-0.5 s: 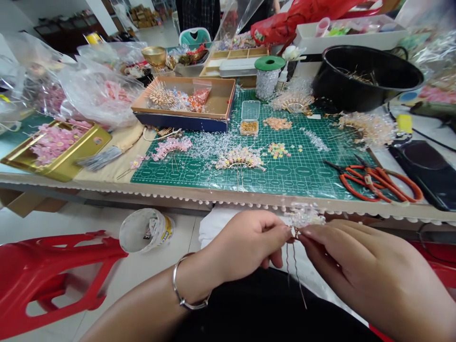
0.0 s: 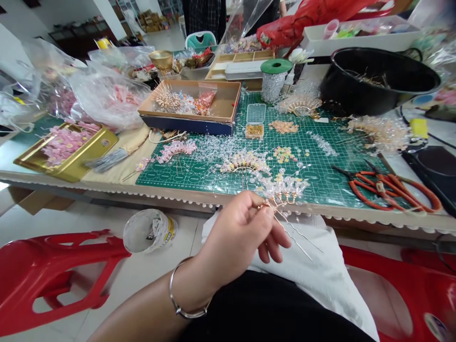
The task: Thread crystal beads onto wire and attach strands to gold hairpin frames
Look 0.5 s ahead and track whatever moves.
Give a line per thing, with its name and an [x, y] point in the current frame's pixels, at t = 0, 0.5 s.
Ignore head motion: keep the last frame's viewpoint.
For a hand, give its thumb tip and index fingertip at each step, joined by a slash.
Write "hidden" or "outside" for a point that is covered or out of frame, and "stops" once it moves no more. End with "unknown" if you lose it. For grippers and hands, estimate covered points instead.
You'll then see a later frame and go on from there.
gold hairpin with crystal beads: [283, 198] [294, 209]
left hand: [272, 208]/[269, 218] [290, 219]/[284, 231]

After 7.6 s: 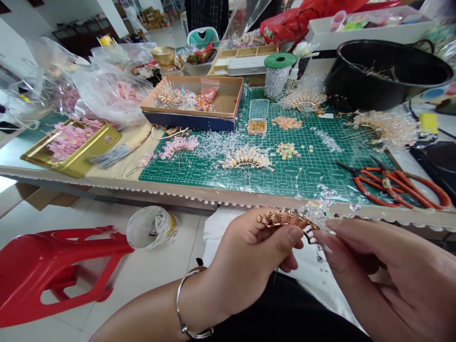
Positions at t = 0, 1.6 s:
gold hairpin with crystal beads: [299, 220] [342, 288]
left hand: [310, 223]/[300, 244] [337, 292]/[340, 296]

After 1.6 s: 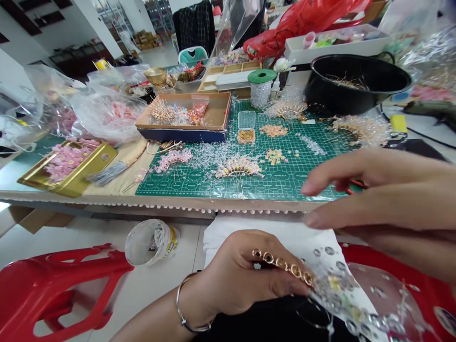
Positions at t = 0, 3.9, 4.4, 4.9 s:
gold hairpin with crystal beads: [317, 283] [297, 296] [318, 295] [306, 265]
left hand: [313, 287]/[316, 290] outside/[294, 309] [319, 316]/[296, 283] [300, 253]/[292, 262]

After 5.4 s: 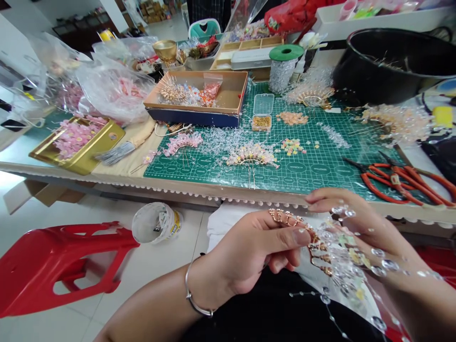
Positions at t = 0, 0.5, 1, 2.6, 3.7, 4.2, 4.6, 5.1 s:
gold hairpin with crystal beads: [324, 249] [311, 282] [332, 299] [331, 270] [328, 256] [322, 145] [418, 64] outside
orange-red handled wire cutters: [412, 178] [412, 178] [412, 178] [412, 178] [412, 178] [453, 151] outside outside
left hand: [318, 233]/[305, 246] [300, 263]/[290, 262] [326, 284]/[299, 269] [320, 256]/[302, 262] [315, 242]/[299, 252] [317, 153]/[306, 159] [395, 65]/[402, 71] outside
right hand: [331, 233]/[313, 217] [383, 216]/[335, 226] [329, 278]/[328, 273] unknown

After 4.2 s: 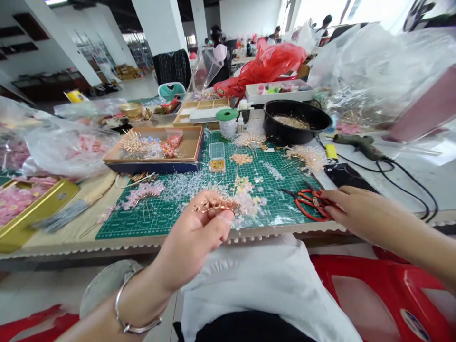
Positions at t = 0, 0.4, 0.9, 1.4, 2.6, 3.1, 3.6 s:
gold hairpin with crystal beads: [234, 202] [277, 145] [324, 117] [318, 120] [314, 119] [315, 119] [320, 118]
orange-red handled wire cutters: [332, 182] [343, 162] [359, 134] [345, 129] [342, 125] [342, 126] [345, 129]
left hand: [230, 210]/[226, 214] [266, 145]/[271, 148] [316, 120]/[312, 124] [310, 120]/[307, 125] [307, 116]/[304, 122] [307, 117]/[302, 124] [313, 118]/[307, 125]

